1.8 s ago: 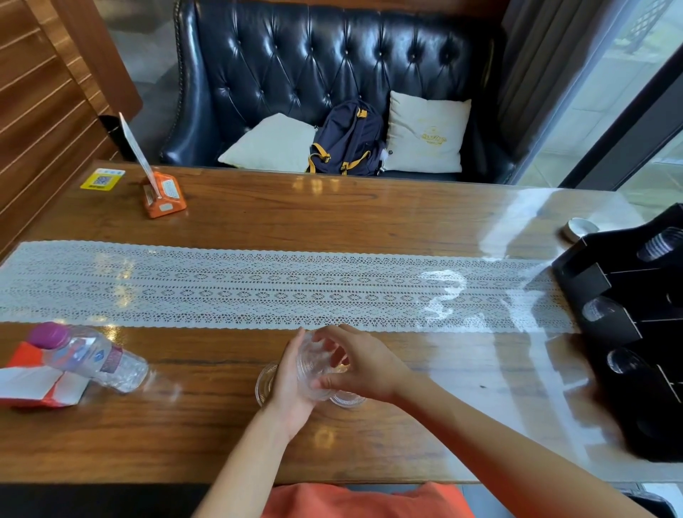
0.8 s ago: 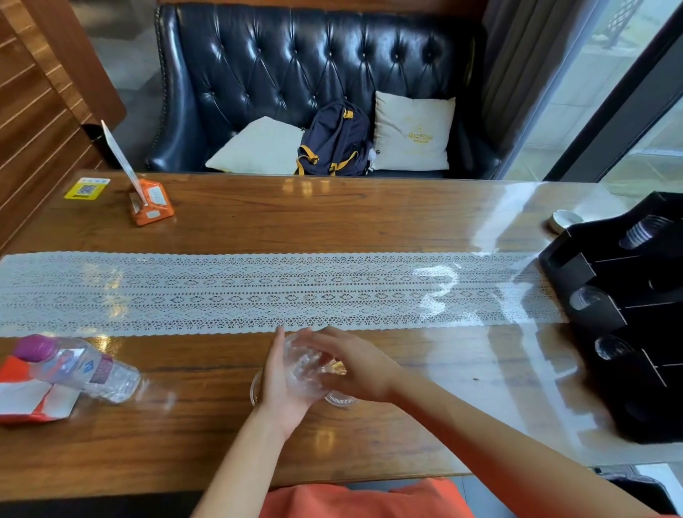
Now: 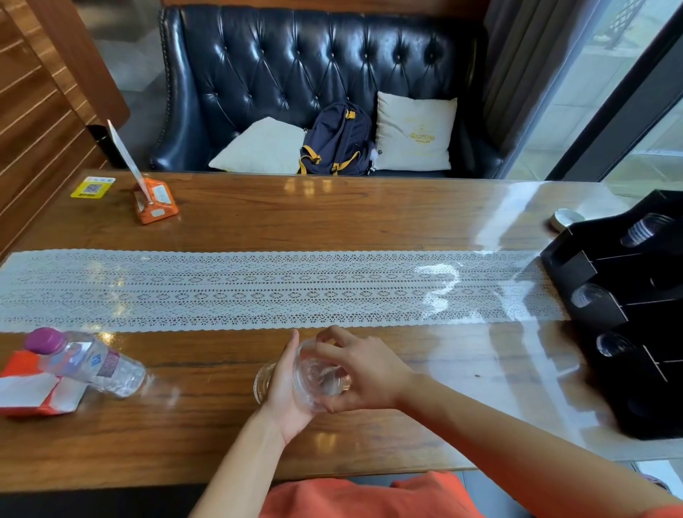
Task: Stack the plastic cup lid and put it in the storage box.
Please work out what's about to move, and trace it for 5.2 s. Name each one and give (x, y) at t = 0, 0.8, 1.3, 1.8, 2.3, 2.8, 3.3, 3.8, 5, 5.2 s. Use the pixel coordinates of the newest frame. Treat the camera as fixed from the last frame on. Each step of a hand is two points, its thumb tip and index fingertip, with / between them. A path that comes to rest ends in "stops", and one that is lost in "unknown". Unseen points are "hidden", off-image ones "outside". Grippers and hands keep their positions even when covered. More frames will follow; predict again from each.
stack of clear plastic lids: (315, 377) (295, 376) (287, 375) (281, 376) (284, 368) (288, 362) (292, 366) stops
clear plastic cup lid: (340, 383) (340, 383) (342, 377) (341, 377) (323, 331) (297, 357) hidden hidden hidden hidden
left hand: (304, 328)/(340, 339) (294, 342)/(306, 343) (285, 341)/(299, 341) (275, 340)/(294, 338) (275, 331)/(296, 331) (282, 327)/(305, 323) (283, 326)/(306, 327) stops
right hand: (317, 405)/(302, 350) (304, 388)/(288, 347) (348, 388)/(336, 358) (346, 385)/(331, 355) (325, 341)/(320, 313) (293, 374)/(288, 332) (299, 380)/(285, 332) (292, 381)/(288, 333) (291, 376)/(287, 331) (288, 371)/(291, 329)

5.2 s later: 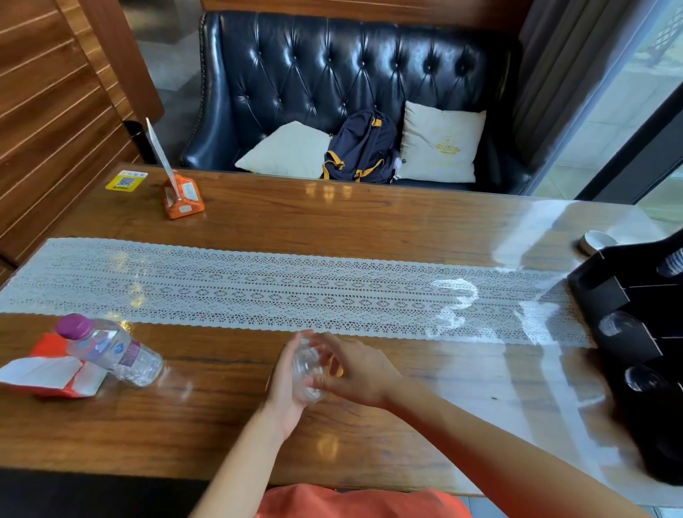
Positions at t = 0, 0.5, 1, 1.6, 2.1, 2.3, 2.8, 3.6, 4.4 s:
stack of clear plastic lids: (307, 372) (308, 373) (314, 374) (283, 362) (256, 374) (252, 376) (250, 381) (264, 380) (285, 383)
clear plastic cup lid: hidden (274, 396) (274, 396) (274, 396) (274, 396) (266, 397) (273, 402) (317, 422) (252, 428)
left hand: (305, 332)/(326, 338) (307, 335)/(323, 336) (317, 333)/(334, 332) (296, 337)/(293, 326) (251, 347)/(255, 338) (242, 348)/(249, 339) (239, 349)/(248, 341) (258, 348)/(266, 341) (275, 343)/(308, 342)
right hand: (303, 377)/(308, 335) (307, 383)/(304, 331) (313, 384)/(311, 337) (293, 380)/(285, 338) (299, 391)/(291, 371) (299, 400)/(284, 385) (302, 407)/(300, 381) (345, 424)/(329, 386) (299, 397)/(290, 349)

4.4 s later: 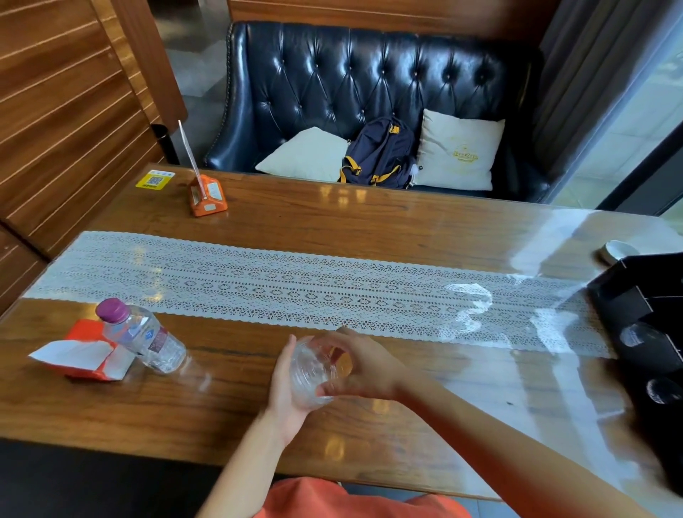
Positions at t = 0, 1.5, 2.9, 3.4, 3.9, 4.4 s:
stack of clear plastic lids: (305, 374) (387, 377) outside outside outside outside
left hand: (297, 335)/(328, 335) (387, 337)/(410, 349) outside outside outside outside
right hand: (318, 388)/(311, 342) (378, 384)/(378, 334) outside outside outside outside

